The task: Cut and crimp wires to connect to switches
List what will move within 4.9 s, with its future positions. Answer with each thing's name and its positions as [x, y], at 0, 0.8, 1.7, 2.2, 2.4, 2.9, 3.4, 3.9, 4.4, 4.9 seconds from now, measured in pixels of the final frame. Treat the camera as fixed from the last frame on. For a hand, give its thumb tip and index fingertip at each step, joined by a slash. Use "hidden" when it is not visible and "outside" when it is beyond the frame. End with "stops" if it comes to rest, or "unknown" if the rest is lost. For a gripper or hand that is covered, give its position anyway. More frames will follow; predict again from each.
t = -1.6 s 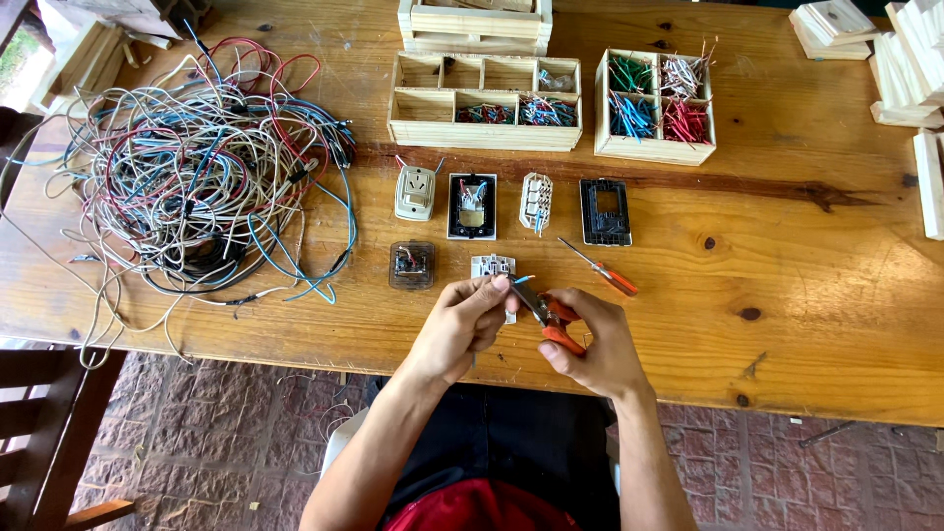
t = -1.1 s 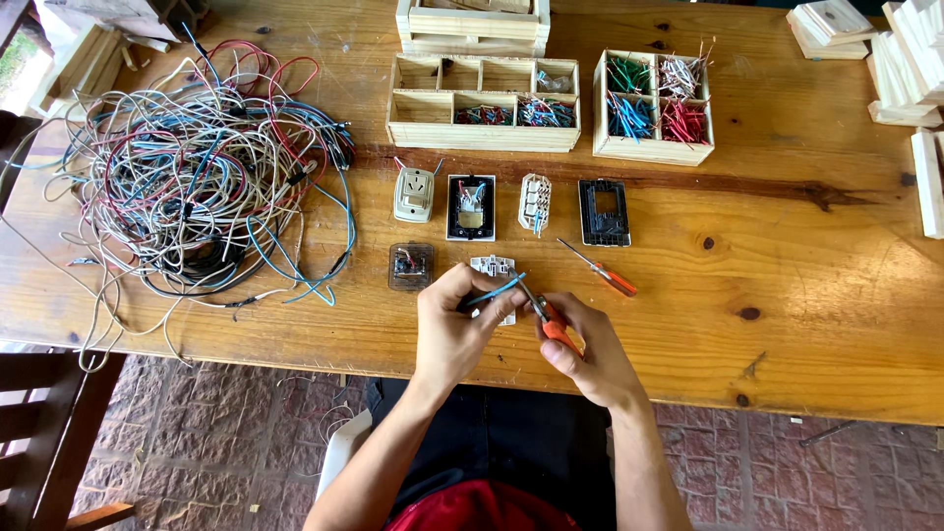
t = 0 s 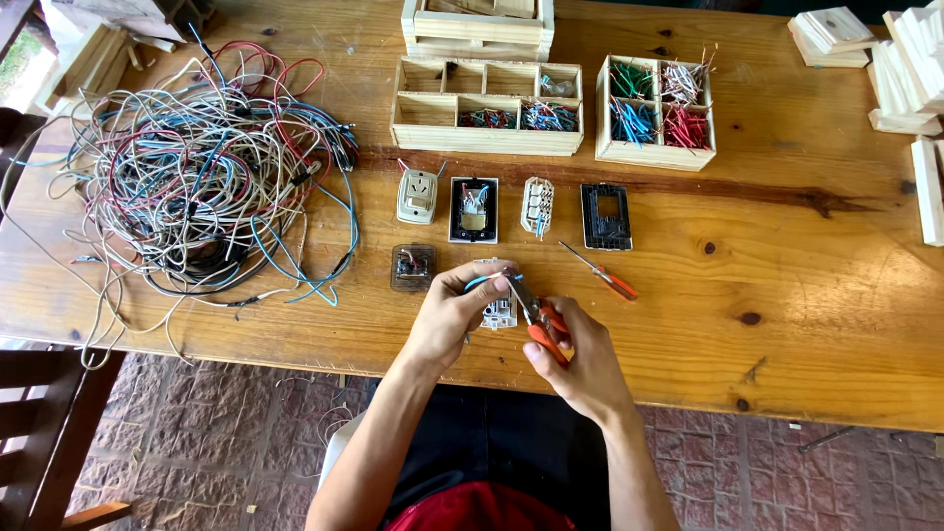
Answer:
orange-handled cutting shears: [538, 320] [642, 288] [579, 298] stops
short blue wire: [485, 280] [511, 292] [490, 274] [490, 285] [485, 283] [484, 288] [468, 256] [495, 261] [503, 273] [502, 263]
left hand: [513, 280]/[515, 265] [526, 297]/[540, 293] [501, 275]/[515, 269] [520, 280]/[529, 277] [508, 281]/[518, 283] [504, 283]/[521, 290] [466, 261]/[457, 274] [484, 259]/[492, 290] [489, 268]/[491, 271] [497, 276]/[499, 274]
right hand: [527, 345]/[538, 314] [625, 292]/[605, 288] [559, 317]/[596, 296] [528, 281]/[529, 274] [508, 284]/[508, 280] [497, 111]/[499, 114] [502, 137]/[503, 137] [507, 263]/[506, 253] [531, 296]/[537, 248] [580, 330]/[604, 310]

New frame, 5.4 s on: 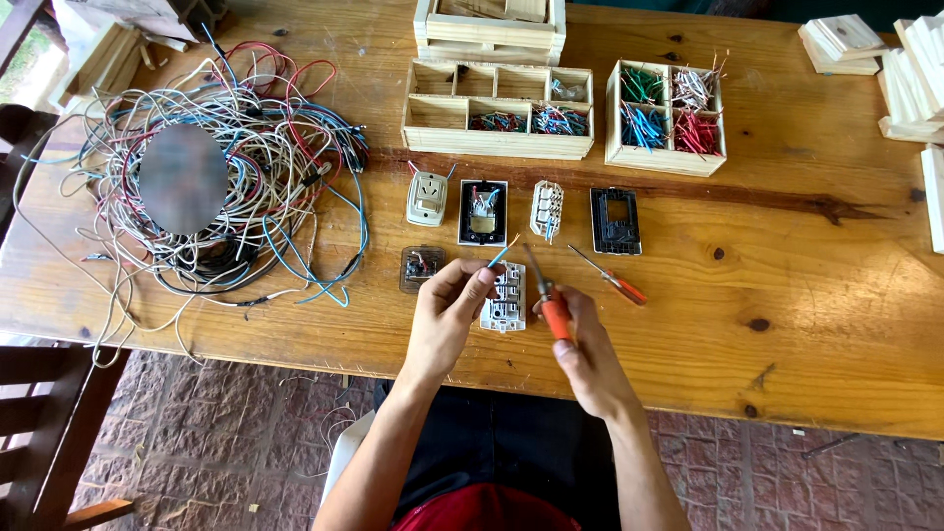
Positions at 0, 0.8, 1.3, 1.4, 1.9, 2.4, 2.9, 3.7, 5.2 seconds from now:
orange-handled cutting shears: [552, 307] [534, 313] [542, 324] [541, 326] [540, 319] [540, 318] [546, 335] [542, 319] [543, 304]
short blue wire: [497, 258] [506, 277] [509, 298] [509, 299] [504, 285] [503, 281] [470, 336] [503, 296] [478, 301]
left hand: [488, 273]/[502, 271] [500, 280]/[507, 279] [494, 307]/[496, 316] [496, 306]/[501, 318] [498, 291]/[497, 293] [496, 287]/[496, 295] [504, 314]/[499, 337] [526, 308]/[510, 322] [531, 300]/[487, 326]
right hand: [555, 341]/[553, 291] [531, 334]/[535, 298] [534, 354]/[543, 295] [537, 356]/[547, 299] [535, 346]/[552, 299] [534, 344]/[543, 307] [546, 364]/[539, 311] [544, 341]/[527, 309] [538, 324]/[538, 293]

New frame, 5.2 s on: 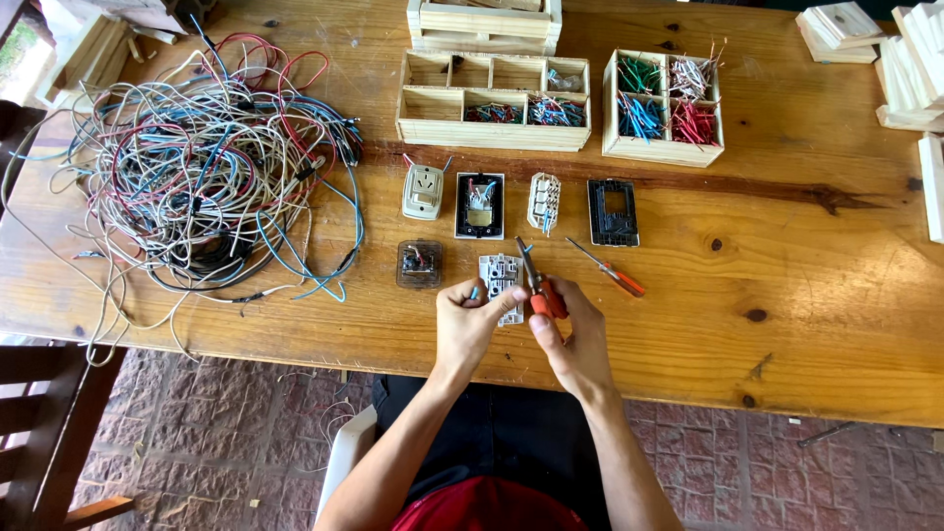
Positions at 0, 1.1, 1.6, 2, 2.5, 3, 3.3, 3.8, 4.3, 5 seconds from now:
orange-handled cutting shears: [540, 295] [605, 284] [628, 277] [577, 293] [591, 298] [591, 298] [591, 298] [575, 299] [611, 292] [517, 307]
short blue wire: [475, 294] [470, 246] [515, 293] [472, 270] [489, 280] [505, 284] [473, 258] [454, 238] [458, 245] [475, 254]
small blue insulation piece: hidden hidden [540, 315] [533, 297] [524, 276] [515, 97] hidden hidden hidden hidden
left hand: [528, 291]/[484, 318] [483, 246]/[496, 252] [541, 302]/[545, 310] [503, 266]/[509, 273] [521, 278]/[526, 277] [533, 279]/[551, 282] [467, 262]/[503, 278] [443, 237]/[465, 249] [458, 256]/[467, 258] [470, 261]/[483, 258]
right hand: [535, 315]/[534, 284] [625, 308]/[569, 285] [616, 315]/[599, 255] [566, 311]/[591, 283] [525, 286]/[523, 278] [504, 95]/[508, 92] [502, 106]/[502, 95] [575, 339]/[579, 283] [640, 307]/[603, 288] [516, 322]/[518, 255]

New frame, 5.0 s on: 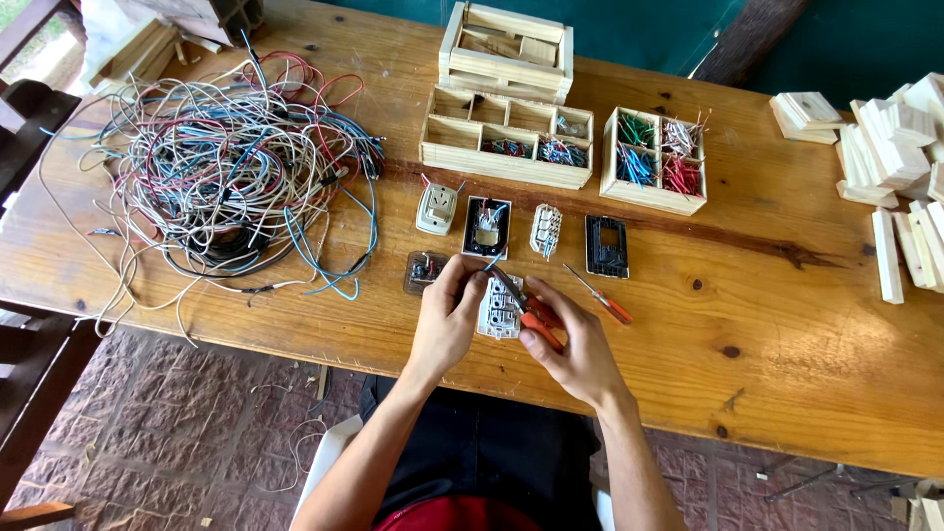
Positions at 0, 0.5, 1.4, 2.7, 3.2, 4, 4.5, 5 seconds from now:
short blue wire: [490, 267] [494, 271] [503, 281] [502, 283] [480, 326] [492, 297] [473, 284] [501, 299]
left hand: [485, 273]/[497, 272] [485, 280]/[499, 278] [493, 291]/[491, 308] [500, 290]/[502, 295] [496, 297]/[497, 318] [526, 311]/[510, 313] [518, 308]/[503, 306] [519, 300]/[502, 332]
right hand: [520, 334]/[527, 274] [513, 325]/[524, 280] [520, 342]/[522, 297] [521, 340]/[527, 299] [525, 347]/[512, 301] [531, 341]/[509, 309] [539, 333]/[527, 293] [530, 341]/[513, 305]

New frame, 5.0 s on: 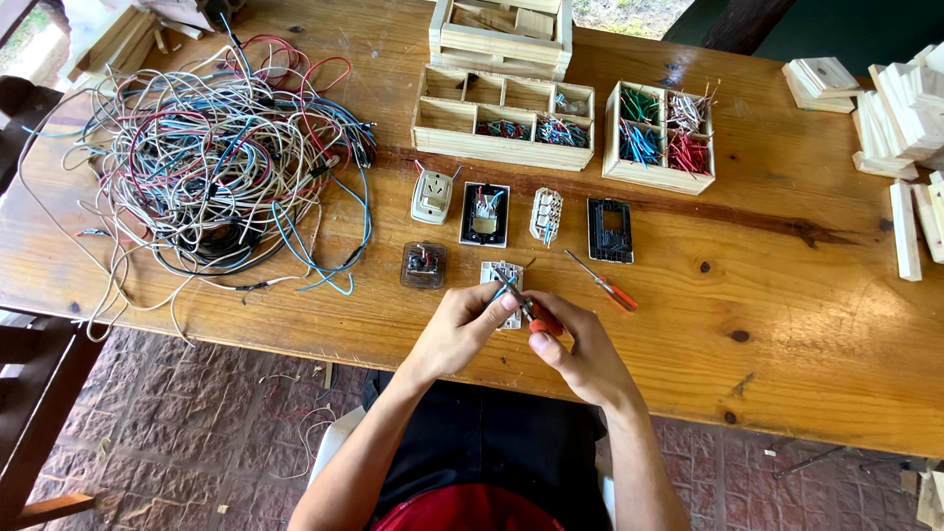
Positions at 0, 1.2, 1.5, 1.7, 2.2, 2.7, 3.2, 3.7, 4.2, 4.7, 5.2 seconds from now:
orange-handled cutting shears: [537, 316] [535, 297] [568, 285] [561, 294] [553, 294] [650, 277] [643, 284] [569, 306] [580, 311] stops
short blue wire: [499, 292] [483, 284] [463, 273] [476, 264] [486, 247] [512, 272] [525, 290] [482, 276] [459, 248] [461, 239] [451, 228]
small blue insulation piece: hidden hidden [551, 236] [549, 253] [528, 245] [552, 283] [562, 310] hidden hidden hidden hidden
left hand: [516, 293]/[500, 326] [516, 280]/[476, 314] [498, 276]/[469, 307] [522, 266]/[519, 266] [523, 256]/[523, 254] [552, 284]/[550, 284] [558, 304]/[561, 301] [516, 289]/[516, 286] [493, 251]/[492, 254] [460, 250]/[478, 254] [449, 240]/[471, 248]
right hand: [529, 336]/[512, 297] [526, 314]/[544, 273] [554, 297]/[570, 268] [559, 306]/[537, 280] [550, 308]/[539, 282] [653, 302]/[641, 244] [645, 309]/[638, 252] [553, 311]/[570, 278] [510, 241]/[507, 221] [505, 125]/[512, 113] [562, 286]/[555, 262]

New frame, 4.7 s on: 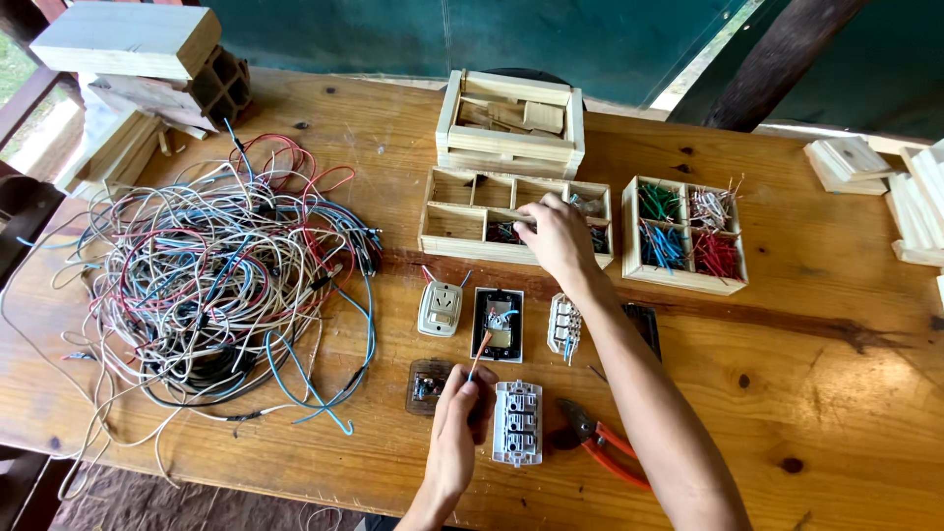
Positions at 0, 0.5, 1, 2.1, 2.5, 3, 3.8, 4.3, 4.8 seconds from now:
short blue wire: [472, 373] [461, 374] [515, 489] [520, 466] [527, 483] [523, 485] [527, 502] [535, 485] [543, 475]
left hand: [471, 386]/[492, 391] [459, 389]/[484, 398] [521, 460]/[537, 498] [517, 458]/[527, 476] [521, 487]/[528, 496] [515, 486]/[523, 476] [524, 510]/outside [537, 502]/[549, 498] [527, 498]/[547, 490]
right hand: [517, 225]/[524, 212] [588, 433]/[579, 402] [542, 464]/[542, 464] [537, 438]/[537, 413] [540, 482]/[539, 473] [555, 488]/[557, 485] [571, 490]/[571, 486] [542, 476]/[534, 468] [567, 456]/[561, 439]

